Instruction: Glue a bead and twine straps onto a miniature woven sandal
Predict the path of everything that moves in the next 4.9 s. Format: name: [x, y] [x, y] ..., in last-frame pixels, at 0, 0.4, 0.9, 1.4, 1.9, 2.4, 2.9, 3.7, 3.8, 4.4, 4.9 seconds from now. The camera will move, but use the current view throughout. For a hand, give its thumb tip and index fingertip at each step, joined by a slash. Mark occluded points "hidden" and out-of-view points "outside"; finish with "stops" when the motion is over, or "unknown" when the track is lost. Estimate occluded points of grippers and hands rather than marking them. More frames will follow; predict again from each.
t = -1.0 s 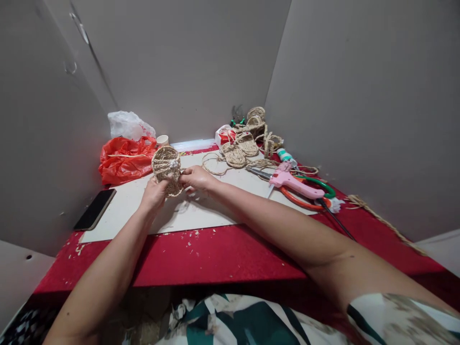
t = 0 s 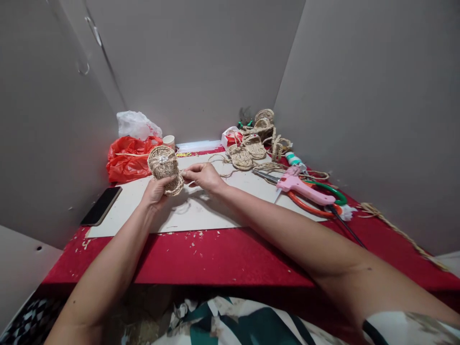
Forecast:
miniature woven sandal: [165, 170] [167, 171] [165, 169] [158, 167] [165, 161] [163, 166] [156, 168] [161, 174] [163, 176] [183, 169] [184, 167]
left hand: [178, 176]/[177, 170] [180, 179]/[178, 174] [175, 176]/[177, 172] [160, 165]/[165, 162] [165, 160]/[178, 158] [166, 161]/[179, 163] [155, 158]/[169, 159] [155, 164]/[173, 166] [156, 165]/[172, 165] [164, 167]/[176, 173] [177, 172]/[178, 176]
right hand: [182, 173]/[182, 175] [182, 176]/[183, 179] [181, 173]/[181, 178] [172, 191]/[171, 166] [170, 185]/[178, 163] [166, 188]/[175, 167] [163, 195]/[167, 166] [178, 173]/[176, 177] [174, 177]/[175, 183] [186, 168]/[187, 171] [187, 168]/[188, 172]

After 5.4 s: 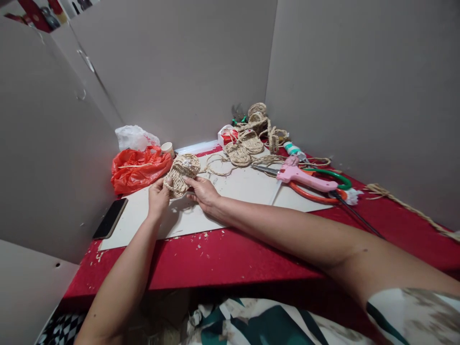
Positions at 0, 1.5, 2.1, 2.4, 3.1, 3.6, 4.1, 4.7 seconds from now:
miniature woven sandal: [183, 175] [208, 177] [208, 177] [208, 177] [208, 177] [208, 177] [211, 167] [184, 169]
short braided twine piece: [180, 177] [180, 177] [180, 177] [180, 177] [180, 177] [175, 174] [178, 152] [157, 151]
left hand: [173, 178]/[175, 181] [180, 188]/[174, 192] [196, 199]/[186, 199] [199, 202]/[190, 201] [165, 180]/[168, 186] [161, 193]/[160, 193] [159, 184]/[160, 185] [165, 184]/[163, 187]
right hand: [183, 178]/[183, 180] [214, 157]/[216, 155] [189, 198]/[196, 197] [191, 201]/[200, 202] [180, 208]/[184, 211] [189, 173]/[189, 173] [178, 163]/[178, 164] [160, 154]/[159, 154]

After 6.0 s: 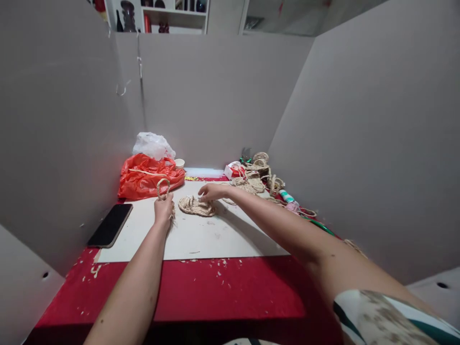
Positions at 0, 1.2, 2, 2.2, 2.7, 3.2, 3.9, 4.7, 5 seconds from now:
miniature woven sandal: [195, 206] [227, 187] [234, 192] stops
short braided twine piece: [164, 182] [167, 184] [176, 183] [179, 184] [180, 186] [185, 170] [231, 231] [230, 226] [230, 226]
left hand: [175, 192]/[172, 199] [177, 194]/[176, 193] [183, 197]/[178, 195] [186, 199]/[179, 196] [191, 201]/[180, 193] [197, 185]/[185, 178] [240, 221]/[228, 210] [244, 216]/[241, 217] [243, 215]/[243, 219]
right hand: [200, 202]/[199, 197] [233, 189]/[235, 188] [244, 192]/[245, 182] [245, 191]/[247, 180] [256, 185]/[257, 175] [238, 222]/[230, 209] [239, 216]/[238, 220] [243, 212]/[244, 217] [243, 210]/[244, 218]

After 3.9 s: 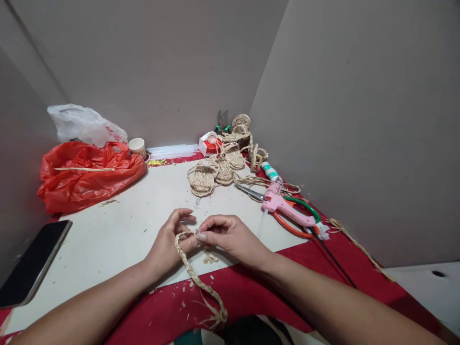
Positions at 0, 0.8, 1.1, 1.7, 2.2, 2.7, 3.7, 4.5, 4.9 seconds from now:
short braided twine piece: [187, 265] [183, 263] [182, 266] [180, 274] [132, 222] [43, 213] hidden [154, 230] [191, 251]
left hand: [203, 236]/[192, 216] [205, 236]/[206, 225] [205, 234]/[208, 230] [208, 239]/[209, 232] [135, 179]/[140, 199] [42, 162]/[56, 171] unknown
right hand: [198, 237]/[201, 236] [200, 237]/[206, 237] [202, 232]/[206, 236] [215, 219]/[223, 230] [193, 247]/[192, 225] outside outside [198, 249]/[194, 234] [230, 259]/[230, 249]

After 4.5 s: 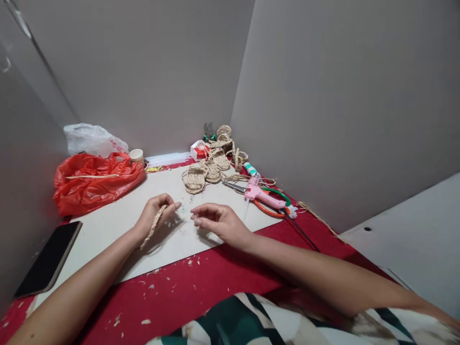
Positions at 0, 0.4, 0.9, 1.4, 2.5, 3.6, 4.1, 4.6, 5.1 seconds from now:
short braided twine piece: [158, 217] [189, 226] [202, 219] [188, 216] [174, 212] [174, 209] [174, 210] [177, 210] [182, 210]
left hand: [181, 206]/[174, 211] [219, 225]/[201, 228] [232, 215]/[211, 220] [223, 208]/[213, 223] [205, 197]/[207, 215] [202, 197]/[203, 213] [204, 200]/[205, 214] [208, 199]/[205, 218] [215, 203]/[212, 224]
right hand: [193, 223]/[190, 216] [216, 224]/[217, 222] [229, 209]/[232, 215] [224, 203]/[225, 214] [208, 199]/[209, 209] [207, 197]/[201, 199] [206, 196]/[208, 200] [207, 195]/[212, 199] [208, 197]/[211, 197]

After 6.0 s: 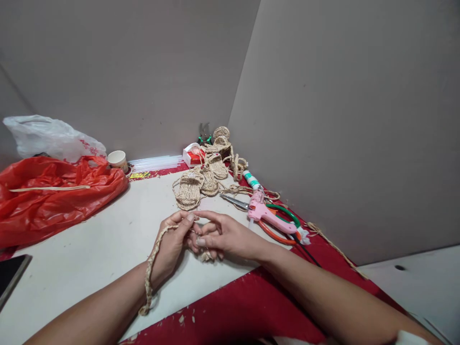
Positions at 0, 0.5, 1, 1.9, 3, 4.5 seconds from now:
short braided twine piece: [161, 236] [228, 178] [221, 180] stops
left hand: [195, 215]/[197, 224] [183, 205]/[183, 208] [203, 225]/[199, 224] [199, 221]/[197, 237] [204, 224]/[199, 233] [207, 228]/[198, 239]
right hand: [197, 239]/[190, 214] [251, 171]/[256, 162] [204, 228]/[197, 197] [201, 232]/[191, 205] [201, 231]/[195, 206] [205, 222]/[201, 224]

